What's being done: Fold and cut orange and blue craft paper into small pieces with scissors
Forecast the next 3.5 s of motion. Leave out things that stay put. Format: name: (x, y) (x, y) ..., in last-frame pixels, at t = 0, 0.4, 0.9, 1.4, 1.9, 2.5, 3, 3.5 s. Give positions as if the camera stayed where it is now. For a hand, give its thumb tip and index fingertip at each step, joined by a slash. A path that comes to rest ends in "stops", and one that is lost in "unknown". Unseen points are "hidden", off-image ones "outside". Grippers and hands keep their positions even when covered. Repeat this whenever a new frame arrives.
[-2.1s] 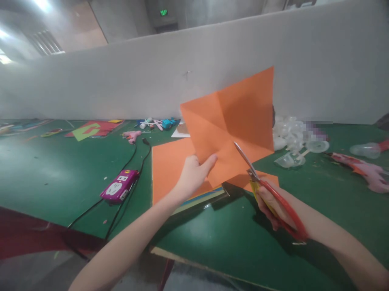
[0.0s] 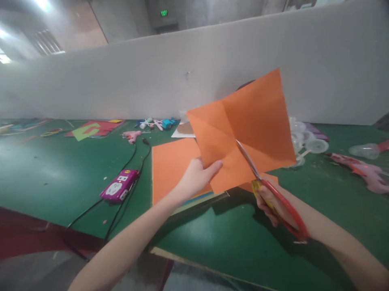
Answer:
creased orange paper sheet: (241, 133) (242, 134) (242, 137) (245, 141) (247, 139) (240, 142) (247, 141) (244, 141)

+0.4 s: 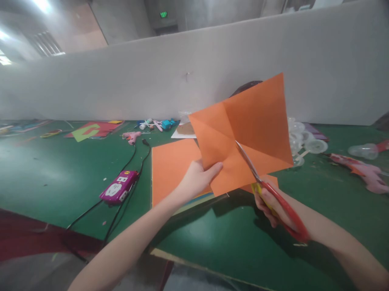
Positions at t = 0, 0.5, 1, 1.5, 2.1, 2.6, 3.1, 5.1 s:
creased orange paper sheet: (241, 135) (242, 138) (245, 141) (247, 140) (240, 142) (247, 142) (244, 142) (246, 152)
left hand: (222, 163)/(224, 160) (223, 165)/(225, 165) (218, 156)/(220, 161) (221, 160)/(223, 158) (221, 161)/(224, 157) (223, 159)/(224, 157) (222, 160)/(223, 156) (230, 168)/(231, 167)

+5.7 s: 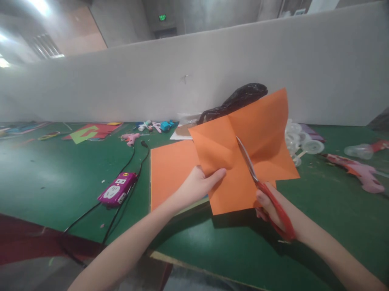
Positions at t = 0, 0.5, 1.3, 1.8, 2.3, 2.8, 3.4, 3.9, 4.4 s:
creased orange paper sheet: (242, 153) (246, 158) (247, 159) (248, 160) (250, 162) (250, 163) (250, 165) (251, 171) (250, 170)
left hand: (227, 169)/(229, 166) (230, 173)/(230, 172) (232, 175)/(232, 173) (232, 176)/(232, 170) (234, 177)/(235, 175) (233, 179)/(234, 176) (234, 181)/(235, 178) (236, 186)/(236, 180) (237, 186)/(236, 185)
right hand: (250, 190)/(256, 201) (250, 188)/(256, 200) (251, 188)/(250, 196) (251, 188)/(251, 198) (251, 184)/(255, 199) (252, 187)/(254, 198) (251, 183)/(254, 196) (253, 183)/(250, 194) (253, 182)/(255, 197)

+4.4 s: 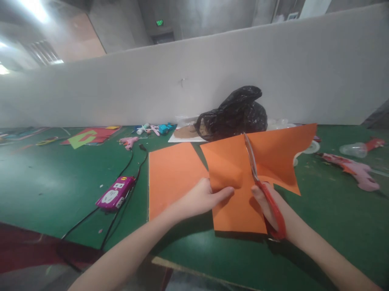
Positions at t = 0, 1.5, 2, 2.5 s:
red and yellow handled scissors: (262, 188) (267, 181) (256, 182) (266, 203)
creased orange paper sheet: (247, 171) (229, 178) (219, 168) (229, 191)
left hand: (234, 188)/(233, 187) (230, 182)/(233, 179) (218, 172)/(219, 166) (226, 182)/(229, 173)
right hand: (250, 183)/(252, 198) (254, 176)/(258, 189) (260, 177)/(259, 179) (258, 174)/(244, 178)

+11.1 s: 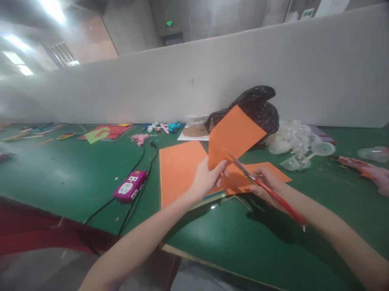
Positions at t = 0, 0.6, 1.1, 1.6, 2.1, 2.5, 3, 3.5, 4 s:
creased orange paper sheet: (232, 141) (232, 142) (233, 142) (230, 143) (233, 143) (240, 143) (238, 145) (239, 148) (241, 150)
left hand: (227, 160)/(224, 170) (227, 160)/(224, 171) (228, 161)/(224, 169) (227, 161)/(223, 171) (229, 163)/(224, 174) (232, 165)/(226, 176) (235, 165)/(228, 181) (237, 168)/(230, 188) (238, 169)/(231, 192)

